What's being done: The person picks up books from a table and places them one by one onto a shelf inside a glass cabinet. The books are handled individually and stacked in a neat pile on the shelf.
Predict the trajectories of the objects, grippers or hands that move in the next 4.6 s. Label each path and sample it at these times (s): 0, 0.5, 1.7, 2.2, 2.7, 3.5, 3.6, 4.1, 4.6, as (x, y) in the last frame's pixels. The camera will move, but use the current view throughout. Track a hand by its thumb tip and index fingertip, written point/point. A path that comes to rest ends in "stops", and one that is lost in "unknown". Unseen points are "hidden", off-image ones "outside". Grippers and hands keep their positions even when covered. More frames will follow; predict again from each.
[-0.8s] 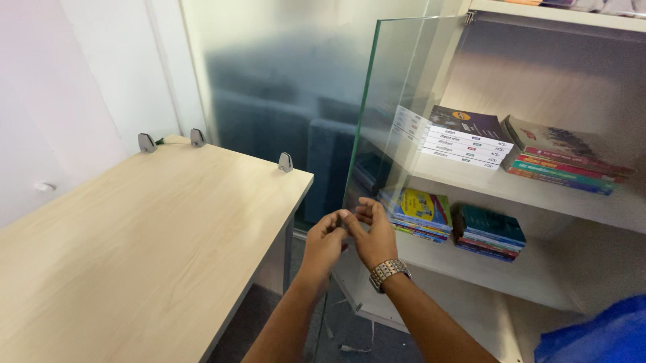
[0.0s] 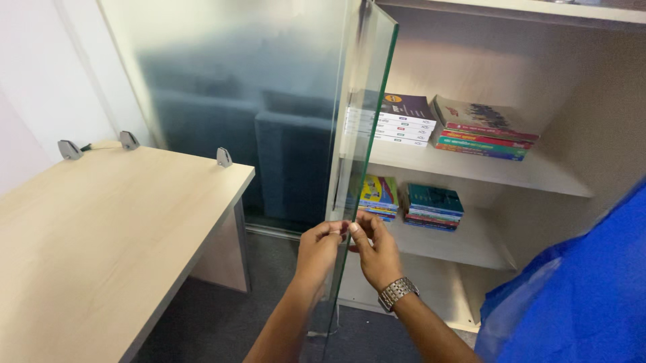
clear glass cabinet door: (356, 173) (393, 183) (427, 150) (414, 141) (407, 140) (411, 149) stops
left hand: (339, 226)/(352, 224) (417, 238)/(418, 224) (473, 186)/(475, 168) (468, 162)/(465, 153) (468, 152)/(465, 150) (463, 152)/(456, 147) (458, 153)/(451, 146) (448, 172)/(442, 164) (439, 211)/(440, 194)
right hand: (353, 226)/(353, 217) (415, 231)/(416, 219) (502, 187)/(495, 187) (496, 165)/(490, 167) (490, 159)/(484, 160) (495, 165)/(497, 158) (500, 168)/(504, 159) (501, 187)/(508, 178) (513, 225)/(517, 210)

